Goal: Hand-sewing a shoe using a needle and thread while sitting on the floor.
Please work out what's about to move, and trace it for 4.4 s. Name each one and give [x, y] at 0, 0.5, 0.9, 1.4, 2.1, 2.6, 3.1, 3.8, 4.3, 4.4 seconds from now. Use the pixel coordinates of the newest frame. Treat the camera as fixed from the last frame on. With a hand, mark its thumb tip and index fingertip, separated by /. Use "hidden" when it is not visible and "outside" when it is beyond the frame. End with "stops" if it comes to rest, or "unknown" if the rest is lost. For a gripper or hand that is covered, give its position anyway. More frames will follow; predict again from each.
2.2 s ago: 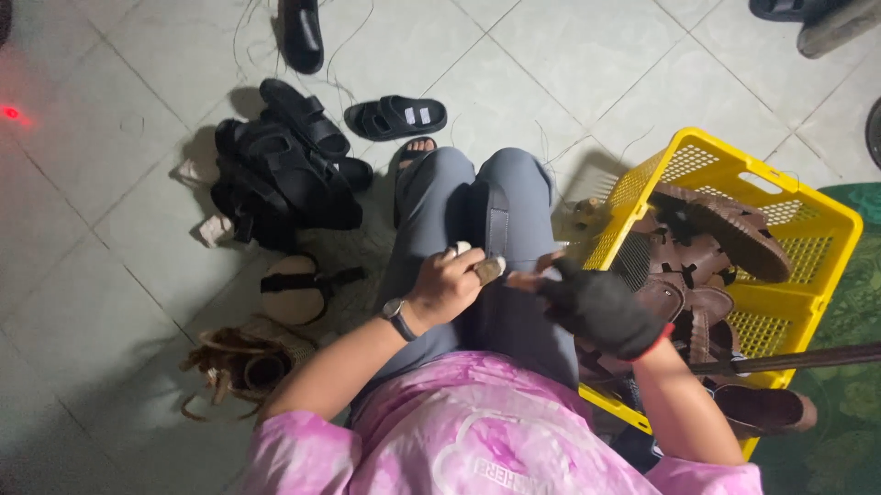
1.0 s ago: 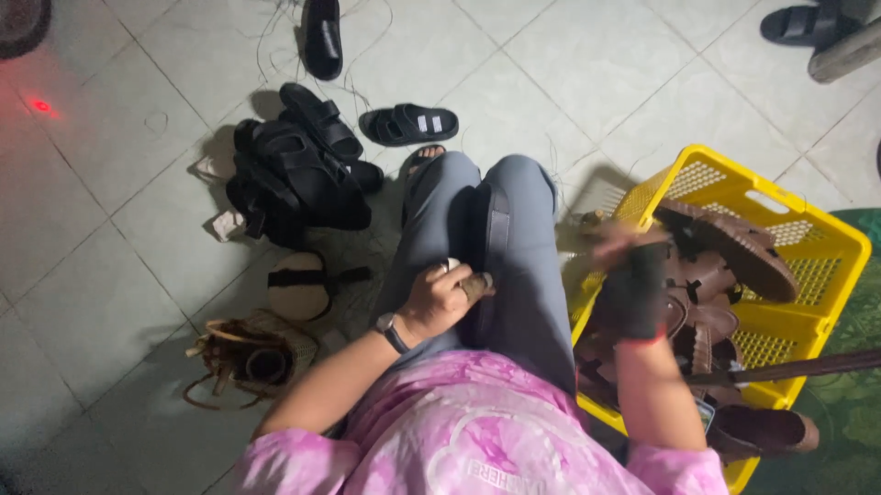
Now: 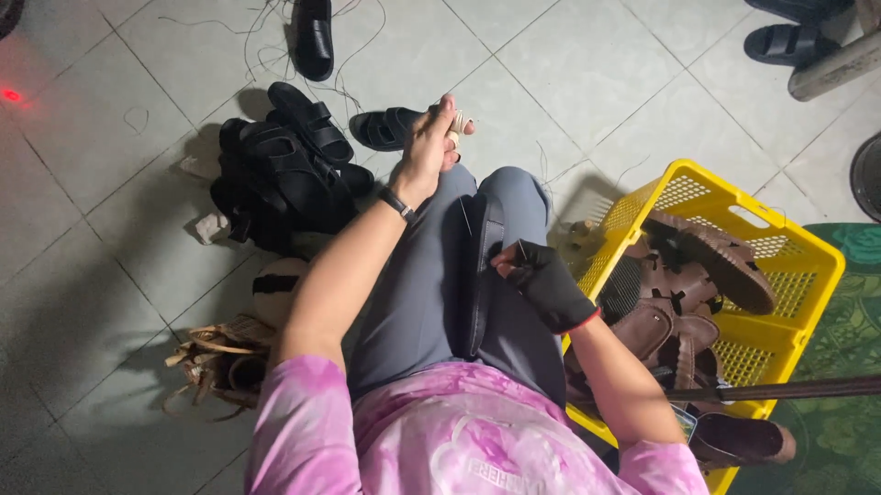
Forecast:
sewing awl needle: [520, 253] [499, 259] [501, 258] [498, 262] [495, 259] [492, 257] [488, 259] [522, 286] [520, 275] [520, 273]
left hand: [448, 97]/[465, 124] [488, 273]/[473, 216] [489, 285]/[476, 228] [492, 286]/[482, 224] [483, 277]/[464, 225] [476, 270]/[455, 242] [465, 259]/[462, 239] [491, 271]/[479, 269] [493, 292]/[477, 266] [487, 281]/[465, 250]
right hand: [496, 265]/[493, 260] [510, 281]/[506, 258] [517, 277]/[507, 257] [511, 276]/[501, 253] [510, 279]/[497, 249] [506, 274]/[502, 249] [502, 275]/[497, 249] [526, 318]/[518, 294] [690, 244]/[690, 219] [589, 252]/[600, 215]

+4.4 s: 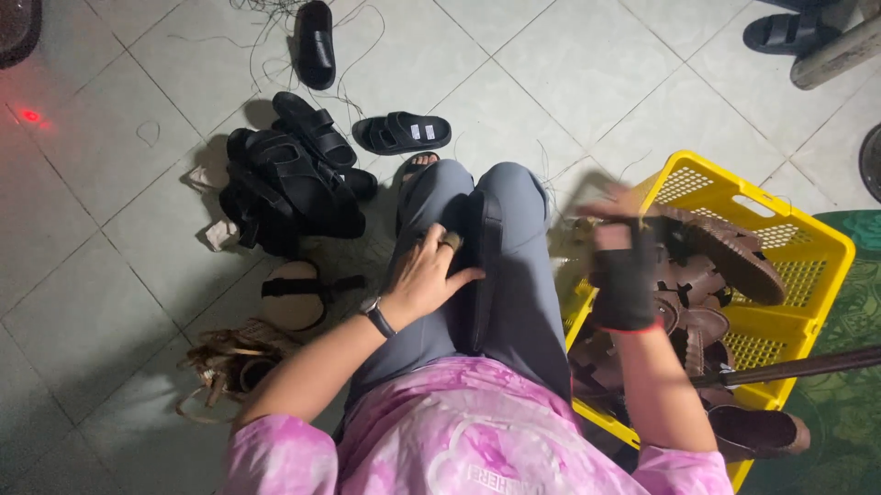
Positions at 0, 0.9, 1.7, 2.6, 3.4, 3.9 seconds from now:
sewing awl needle: [518, 268] [515, 249] [493, 245] [500, 248] [541, 253] hidden
left hand: [485, 276]/[463, 247] [472, 265]/[445, 240] [488, 278]/[475, 211] [481, 271]/[466, 258] [502, 261]/[495, 247] [495, 287]/[479, 273]
right hand: [582, 242]/[591, 205] [490, 261]/[494, 254] [510, 266]/[502, 249] [506, 266]/[514, 250] [542, 304]/[539, 277] [604, 248]/[598, 224]

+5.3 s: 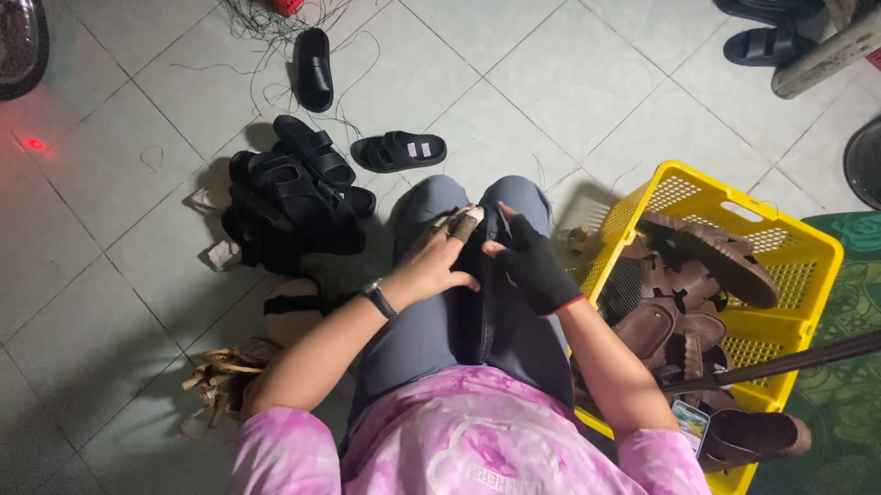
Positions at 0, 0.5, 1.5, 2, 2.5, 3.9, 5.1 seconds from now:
sewing awl needle: [505, 227] [507, 261] [481, 273] [492, 270] [489, 274] [509, 286] hidden
left hand: [485, 295]/[480, 215] [484, 314]/[485, 256] [469, 304]/[477, 226] [481, 301]/[490, 225] [484, 299]/[487, 226] [470, 281]/[465, 272] [472, 304]/[452, 281]
right hand: [478, 248]/[497, 207] [486, 289]/[498, 242] [505, 297]/[484, 271] [522, 293]/[498, 263] [511, 292]/[488, 262] [544, 331]/[524, 290] [617, 251]/[619, 223]

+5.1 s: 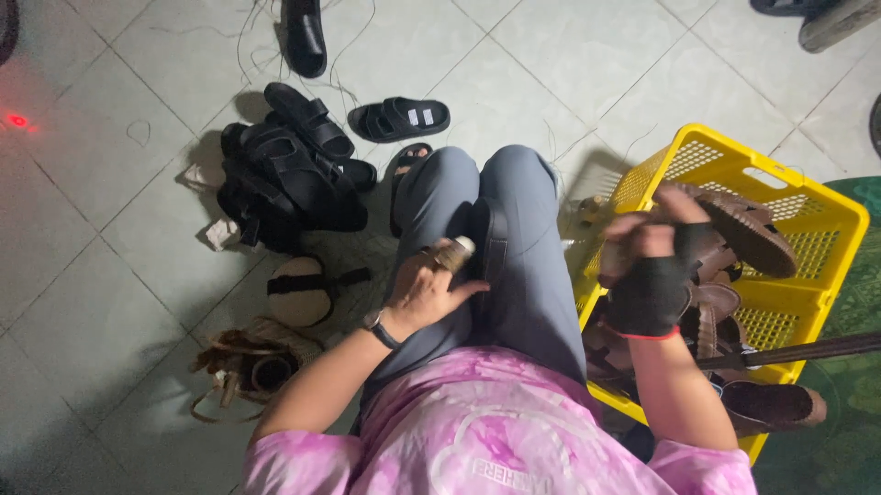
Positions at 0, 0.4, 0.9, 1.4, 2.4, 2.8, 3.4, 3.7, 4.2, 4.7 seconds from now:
sewing awl needle: hidden [527, 276] [521, 243] [497, 245] [503, 238] [495, 242] [526, 252] [527, 257] [518, 261] [651, 209]
left hand: [485, 284]/[463, 259] [468, 239]/[476, 242] [422, 139]/[424, 142] [488, 268]/[490, 193] [499, 266]/[488, 206] [475, 246]/[478, 234] [481, 256]/[476, 254] [486, 268]/[472, 266] [492, 266]/[483, 272] [478, 271]/[471, 278]
right hand: [650, 228]/[653, 197] [514, 288]/[514, 275] [512, 262]/[510, 245] [521, 268]/[504, 242] [511, 258]/[512, 238] [507, 262]/[509, 234] [538, 300]/[525, 272] [535, 287]/[532, 264] [523, 275]/[524, 266] [616, 229]/[624, 214]

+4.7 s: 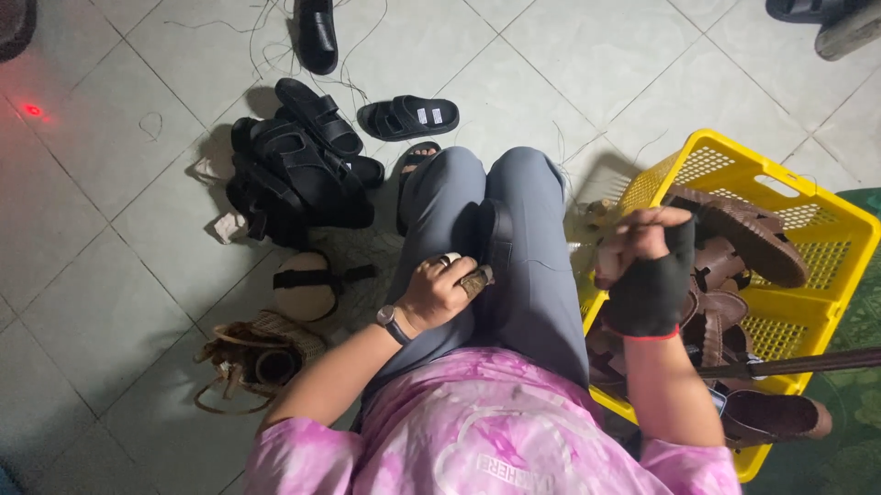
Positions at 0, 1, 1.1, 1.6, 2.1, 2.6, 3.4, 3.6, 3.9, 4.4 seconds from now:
black sandal with white stitching: [494, 247] [496, 248] [496, 248] [496, 248] [490, 243] [495, 244] [499, 247] [508, 245] stops
sewing awl needle: [658, 214] [539, 268] [547, 267] [532, 241] [511, 244] [520, 252] [517, 257] [517, 250] [532, 249] [519, 249]
left hand: [484, 272]/[476, 280] [478, 247]/[481, 245] [475, 212]/[493, 203] [446, 155]/[436, 146] [499, 272]/[496, 197] [509, 282]/[505, 206] [515, 285]/[513, 213] [521, 281]/[519, 209] [516, 273]/[491, 247] [504, 260]/[502, 236]
right hand: [622, 234]/[631, 218] [523, 277]/[521, 260] [527, 271]/[519, 259] [528, 262]/[527, 244] [535, 265]/[516, 237] [559, 292]/[545, 265] [543, 273]/[516, 245] [538, 267]/[523, 239] [547, 268]/[545, 239] [546, 268]/[532, 246]

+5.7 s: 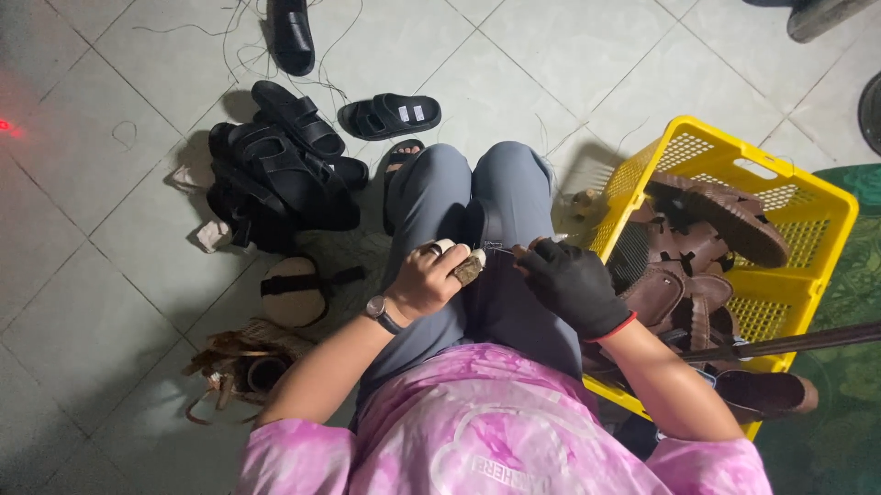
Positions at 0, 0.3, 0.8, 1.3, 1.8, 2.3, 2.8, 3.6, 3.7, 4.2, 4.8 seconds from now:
black sandal with white stitching: [485, 245] [481, 245] [478, 244] [480, 247] [470, 251] [475, 253] [485, 255] [494, 243] [494, 244] [500, 243] [514, 245]
sewing awl needle: [509, 252] [651, 202] [510, 274] [519, 236] [498, 214] [513, 238] [583, 292] hidden hidden hidden hidden
left hand: [474, 256]/[466, 264] [472, 261]/[460, 264] [480, 268]/[450, 260] [423, 197]/[459, 215] [451, 250]/[444, 257] [464, 271]/[431, 265] [389, 229]/[356, 214] [509, 276]/[490, 208] [509, 276]/[490, 208] [510, 273]/[491, 206] [514, 269]/[501, 206]
right hand: [521, 269]/[522, 264] [616, 218]/[601, 211] [512, 267]/[502, 245] [488, 246]/[480, 248] [473, 218]/[465, 221] [490, 237]/[481, 234] [588, 320]/[584, 274] [606, 457]/[605, 436] [596, 430]/[600, 426] [579, 428]/[582, 429] [571, 403]/[569, 399]

